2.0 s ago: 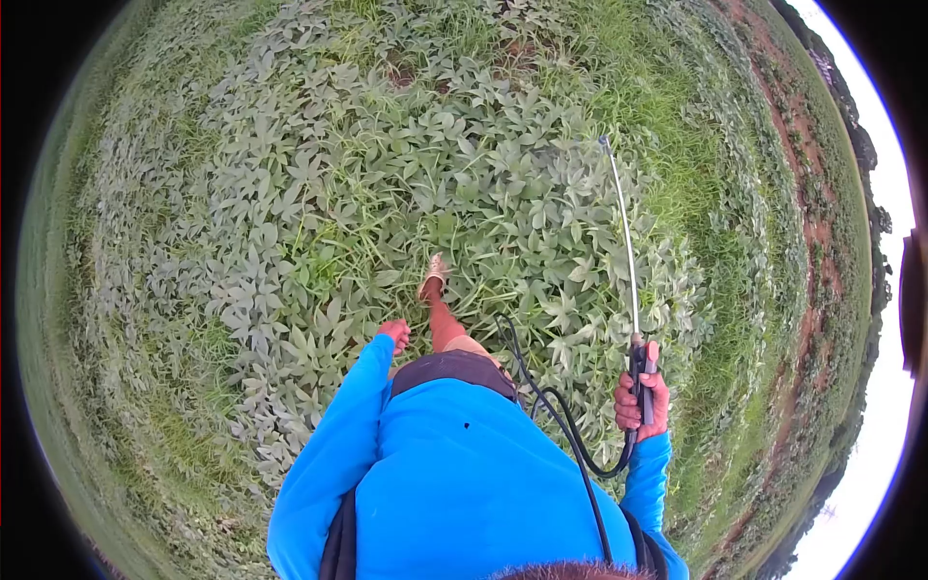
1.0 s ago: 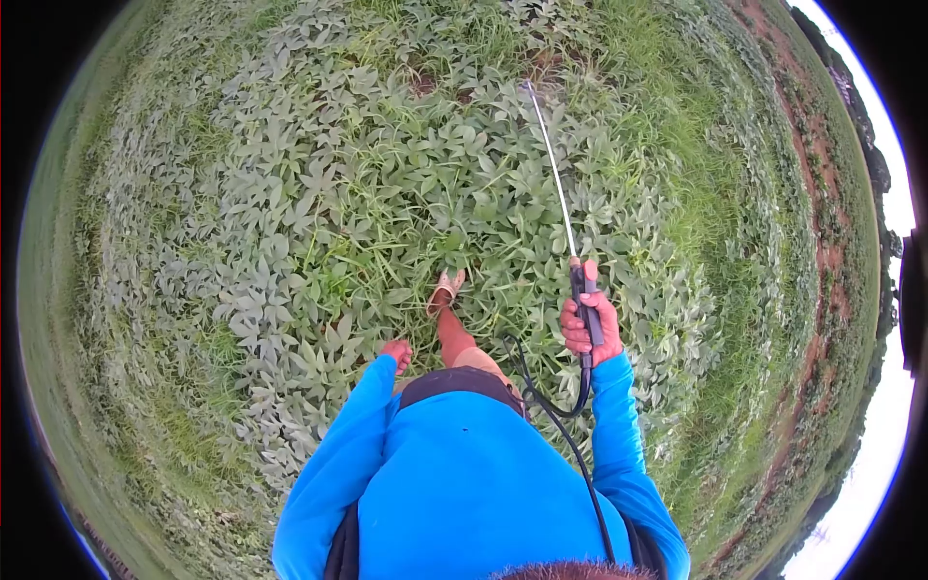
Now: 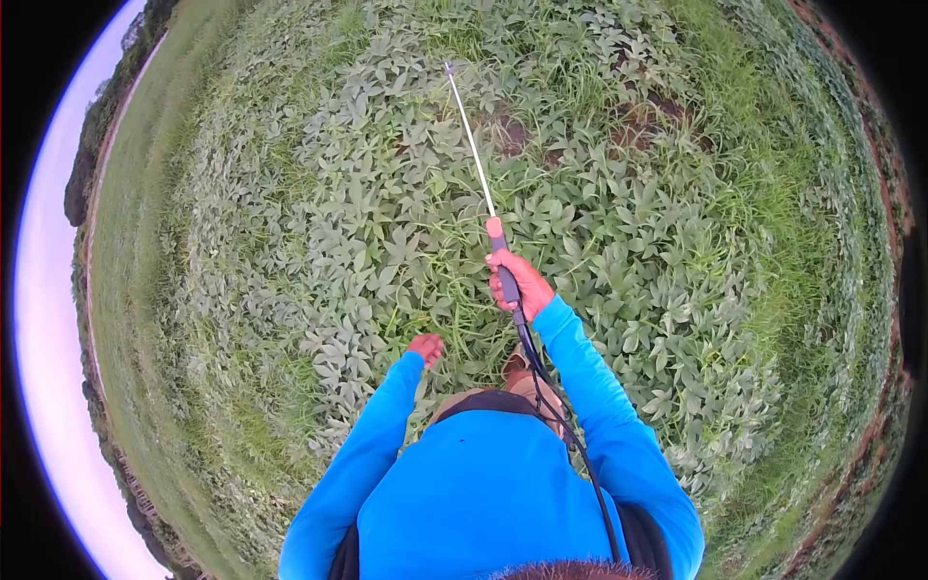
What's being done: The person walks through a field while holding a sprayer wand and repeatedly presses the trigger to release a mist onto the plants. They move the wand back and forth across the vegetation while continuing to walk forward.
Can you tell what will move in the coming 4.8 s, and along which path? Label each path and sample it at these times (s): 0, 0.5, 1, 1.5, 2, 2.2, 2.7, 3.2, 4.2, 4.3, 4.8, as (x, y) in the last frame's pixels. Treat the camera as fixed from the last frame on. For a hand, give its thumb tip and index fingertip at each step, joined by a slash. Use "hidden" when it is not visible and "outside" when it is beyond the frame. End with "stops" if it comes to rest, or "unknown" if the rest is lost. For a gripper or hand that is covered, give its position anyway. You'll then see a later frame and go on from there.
metal sprayer wand with black and orange handle: (490, 209) (598, 189) (670, 175) (519, 91) (438, 13) (453, 4) (524, 23) outside outside outside outside
left hand: (438, 334)/(441, 344) (429, 315)/(434, 326) (446, 289)/(448, 299) (459, 224)/(464, 235) (436, 186)/(440, 195) (441, 180)/(445, 190) (443, 169)/(448, 180) (437, 162)/(441, 171) (444, 46)/(447, 52) (443, 47)/(445, 55) (442, 39)/(445, 48)
right hand: (493, 259)/(501, 271) (574, 229)/(570, 241) (653, 207)/(643, 218) (529, 120)/(531, 135) (459, 25)/(459, 34) (475, 15)/(473, 24) (525, 47)/(528, 57) (502, 6)/(497, 15) outside outside outside

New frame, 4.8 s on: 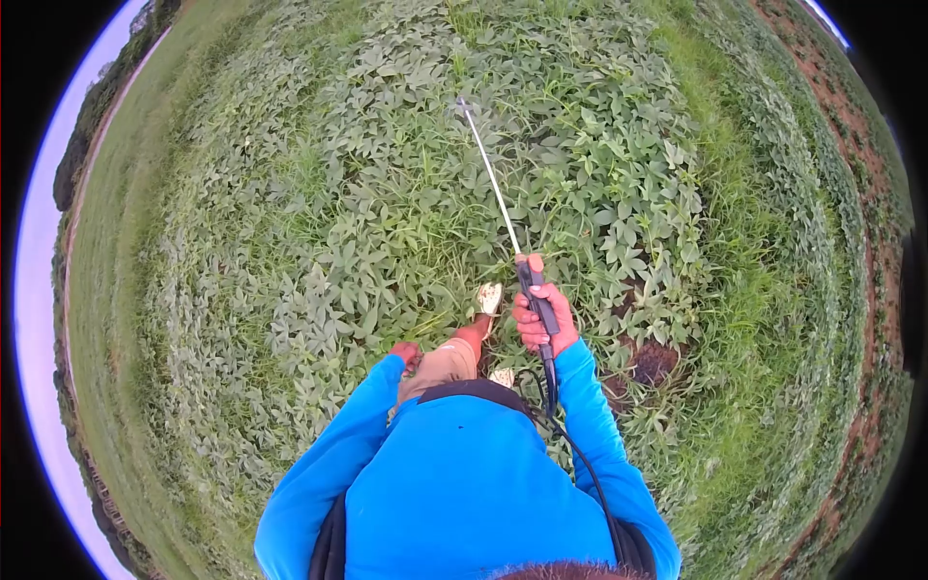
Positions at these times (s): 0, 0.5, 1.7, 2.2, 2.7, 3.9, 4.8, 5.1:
metal sprayer wand with black and orange handle: (515, 242) (521, 128) (499, 33) outside outside outside outside outside
left hand: (417, 347)/(421, 357) (444, 275)/(446, 284) (422, 220)/(426, 228) (422, 157)/(426, 167) (431, 88)/(435, 97) (455, 52)/(457, 60) (455, 39)/(457, 43) (449, 26)/(452, 32)
right hand: (537, 287)/(530, 305) (519, 168)/(518, 183) (502, 52)/(502, 63) (537, 0)/(536, 10) outside outside outside outside

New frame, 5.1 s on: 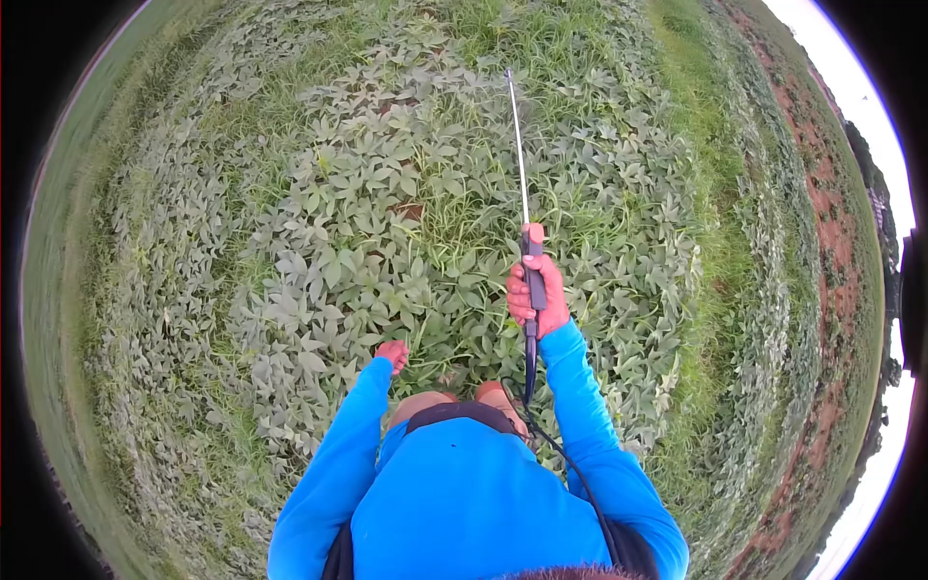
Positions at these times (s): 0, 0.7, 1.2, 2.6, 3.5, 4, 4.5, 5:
metal sprayer wand with black and orange handle: (525, 213) (551, 204) (557, 110) (605, 57) outside outside (590, 1) outside
left hand: (402, 342)/(405, 352) (408, 325)/(411, 338) (441, 224)/(441, 237) (456, 166)/(454, 180) (468, 108)/(469, 114) (462, 97)/(463, 102) (473, 96)/(475, 104) (476, 69)/(478, 75)
right hand: (530, 259)/(526, 276) (562, 245)/(556, 260) (565, 141)/(563, 152) (606, 74)/(602, 84) outside outside (595, 10)/(594, 14) outside

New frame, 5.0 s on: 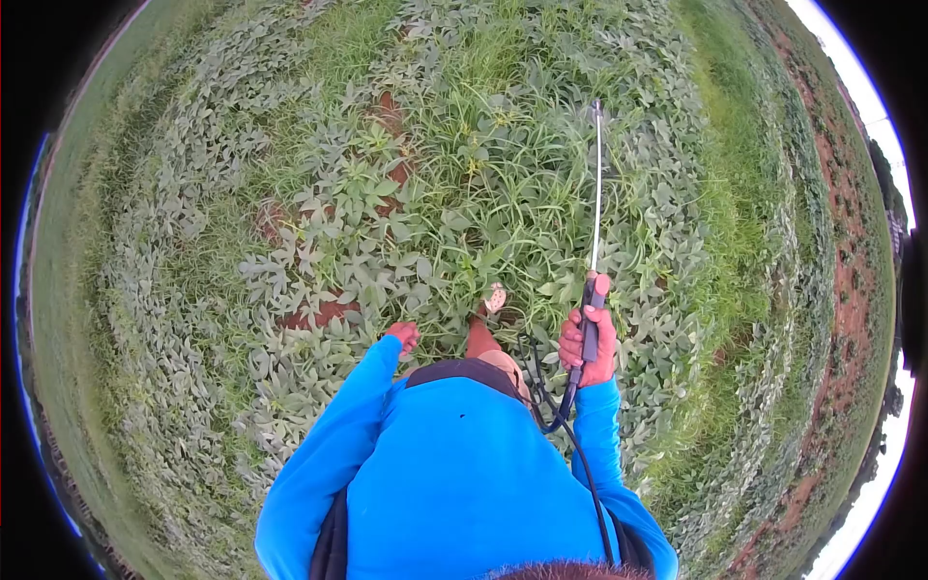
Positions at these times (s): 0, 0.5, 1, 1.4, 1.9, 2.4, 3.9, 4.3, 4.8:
metal sprayer wand with black and orange handle: (594, 260) (498, 242) (497, 142) (581, 140) (665, 122) (620, 62) outside outside outside
left hand: (413, 326)/(416, 334) (416, 341)/(417, 351) (406, 273)/(408, 285) (432, 208)/(434, 221) (422, 235)/(417, 240) (465, 126)/(466, 139) (472, 93)/(472, 99) (464, 99)/(465, 106) (467, 57)/(469, 62)
right hand: (592, 307)/(581, 320) (522, 296)/(519, 312) (501, 187)/(500, 197) (574, 182)/(573, 192) (651, 145)/(645, 154) (619, 85)/(613, 93) (595, 7)/(593, 13) outside outside

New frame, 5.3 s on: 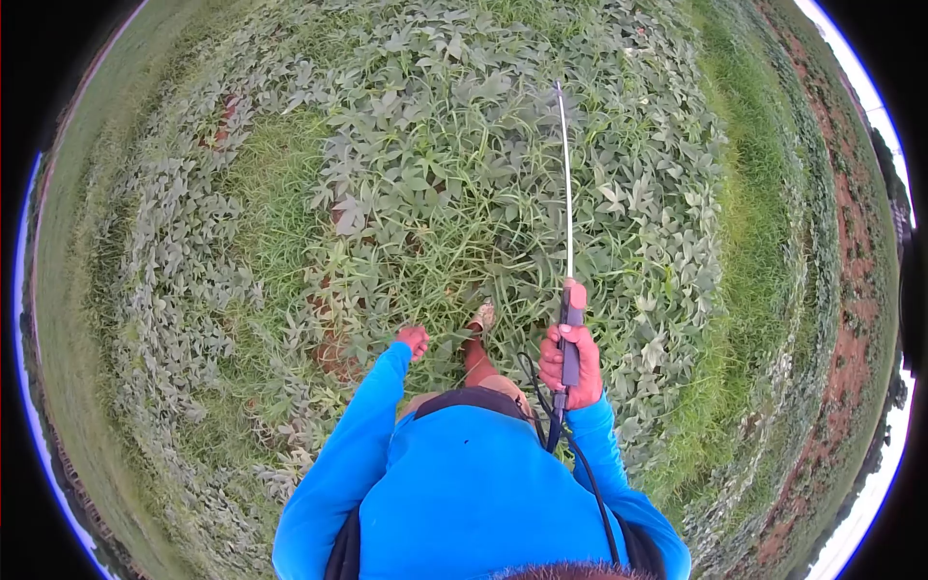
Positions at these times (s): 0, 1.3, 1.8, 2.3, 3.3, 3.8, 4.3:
metal sprayer wand with black and orange handle: (570, 262) (545, 116) (571, 88) (624, 63) outside outside outside
left hand: (424, 328)/(426, 338) (407, 256)/(407, 270) (432, 225)/(429, 240) (484, 165)/(484, 175) (476, 119)/(476, 129) (469, 117)/(470, 125) (512, 39)/(511, 48)
right hand: (567, 328)/(562, 341) (565, 157)/(557, 175) (576, 131)/(573, 145) (621, 90)/(621, 100) outside/(574, 7) outside/(591, 7) outside

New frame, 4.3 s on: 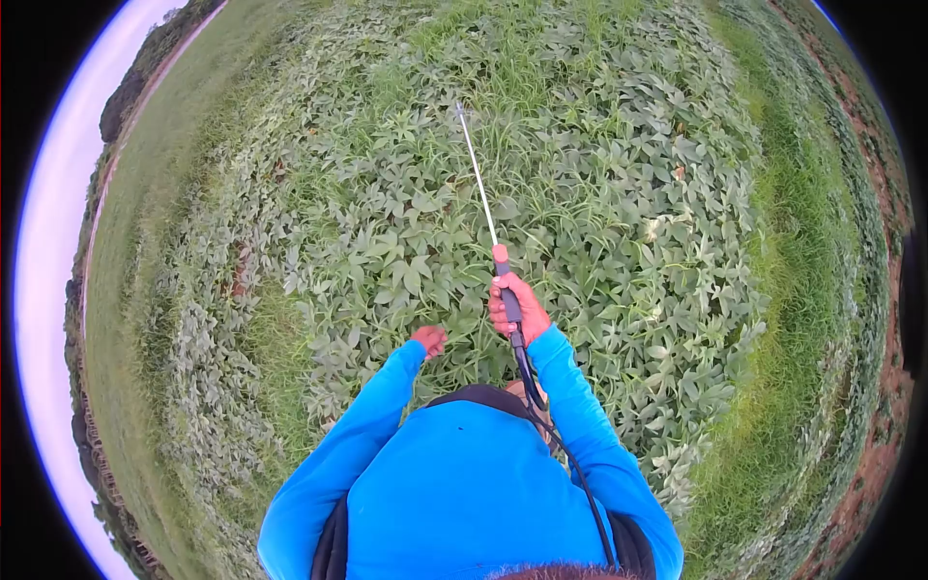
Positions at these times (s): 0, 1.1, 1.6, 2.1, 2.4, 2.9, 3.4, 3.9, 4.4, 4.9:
metal sprayer wand with black and orange handle: (493, 235) (603, 205) (585, 150) (480, 69) (509, 54) (563, 52) (617, 30) (619, 16) (546, 13) outside
left hand: (443, 329)/(444, 340) (450, 307)/(448, 316) (475, 273)/(475, 285) (470, 210)/(473, 217) (468, 191)/(470, 197) (480, 178)/(481, 186) (481, 165)/(482, 172) (484, 124)/(486, 131) (484, 150)/(486, 156) (480, 95)/(482, 100)
right hand: (499, 279)/(501, 295) (582, 245)/(577, 255) (577, 184)/(575, 196) (499, 89)/(500, 99) (522, 73)/(521, 81) (575, 69)/(572, 76) (624, 43)/(614, 48) (627, 24)/(618, 30) (561, 22)/(558, 27) (503, 1)/(506, 9)

